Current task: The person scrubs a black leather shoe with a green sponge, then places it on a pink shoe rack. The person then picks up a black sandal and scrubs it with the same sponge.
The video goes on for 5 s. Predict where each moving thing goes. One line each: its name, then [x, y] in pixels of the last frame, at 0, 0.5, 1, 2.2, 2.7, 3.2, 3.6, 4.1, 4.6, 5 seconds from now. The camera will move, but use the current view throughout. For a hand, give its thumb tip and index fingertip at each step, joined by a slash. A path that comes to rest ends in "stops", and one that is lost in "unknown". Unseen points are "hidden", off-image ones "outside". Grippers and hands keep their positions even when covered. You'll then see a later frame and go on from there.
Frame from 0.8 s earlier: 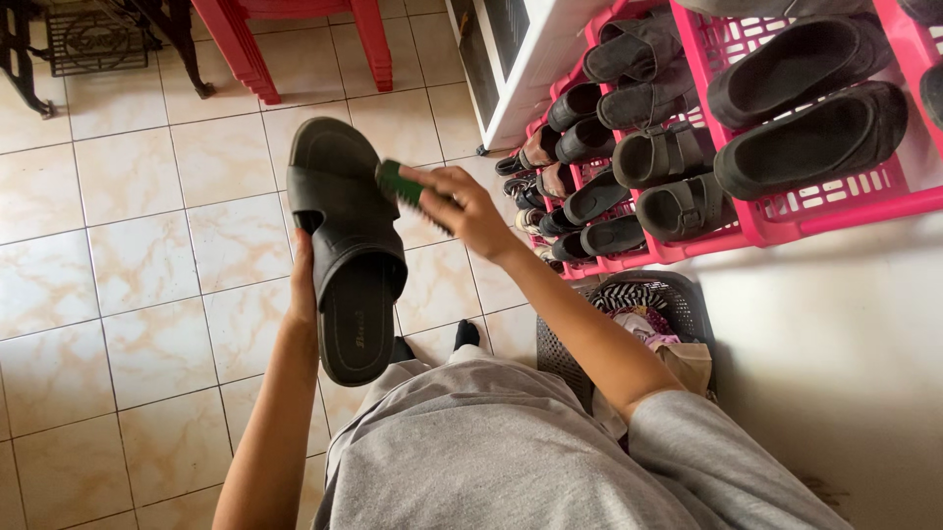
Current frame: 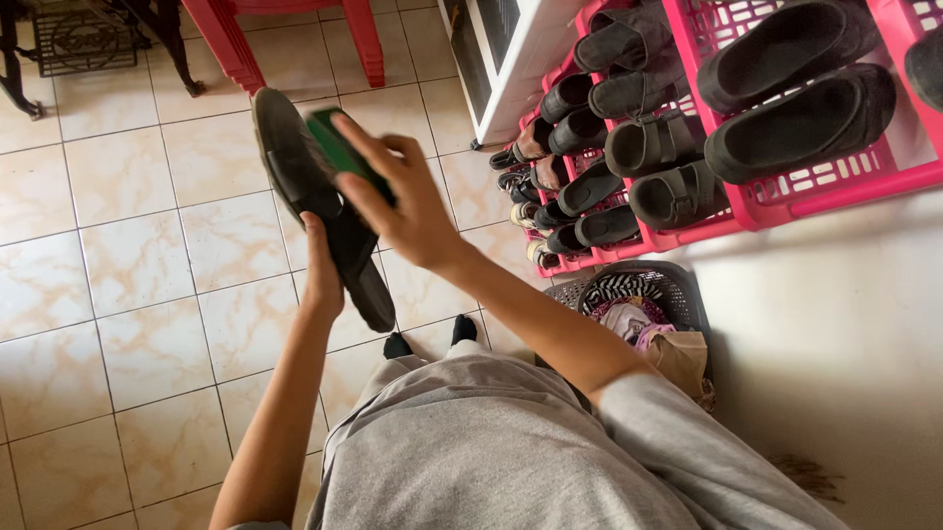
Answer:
black slide sandal: [321, 211] [284, 196] [296, 194] [340, 232] [326, 206] [366, 231] [323, 200] [327, 191] [338, 189] [331, 195]
green scrubbing sponge: [348, 155] [336, 210] [344, 228] [347, 140] [393, 198] [386, 136] [384, 262] [387, 240] [390, 219] [374, 216]
left hand: [304, 217]/[347, 198] [292, 234]/[329, 211] [305, 233]/[335, 206] [289, 234]/[335, 210] [271, 208]/[313, 181] [309, 215]/[355, 199] [272, 204]/[322, 183] [283, 207]/[326, 175] [293, 211]/[346, 180] [289, 216]/[341, 185]
right hand: [347, 188]/[344, 130] [331, 254]/[316, 215] [340, 262]/[326, 221] [344, 180]/[328, 133] [386, 238]/[381, 191] [381, 168]/[375, 120] [386, 295]/[381, 250] [341, 215]/[344, 187] [373, 220]/[375, 189] [359, 220]/[362, 200]

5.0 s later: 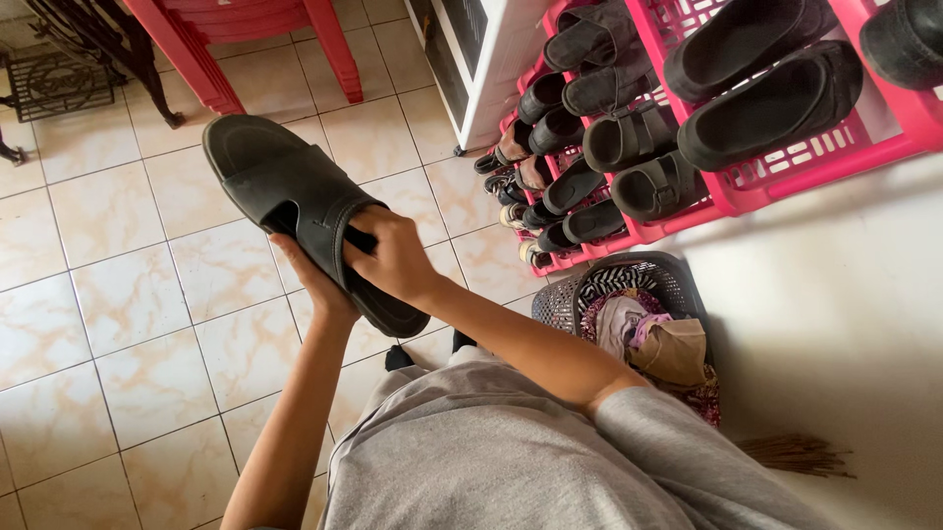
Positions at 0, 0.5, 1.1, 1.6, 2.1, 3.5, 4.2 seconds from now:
black slide sandal: [312, 218] [294, 223] [290, 234] [256, 221] [264, 218] [338, 247] [350, 259]
green scrubbing sponge: [354, 236] [365, 251] [370, 259] [386, 285] [355, 262] [326, 206] [365, 129]
left hand: [271, 242]/[322, 206] [250, 243]/[287, 202] [244, 252]/[285, 212] [209, 245]/[253, 195] [232, 244]/[276, 203] [304, 242]/[346, 215] [292, 254]/[332, 234]
right hand: [339, 241]/[340, 221] [372, 291]/[368, 254] [381, 302]/[374, 265] [399, 323]/[385, 284] [367, 300]/[351, 264] [350, 254]/[309, 229] [377, 172]/[354, 130]

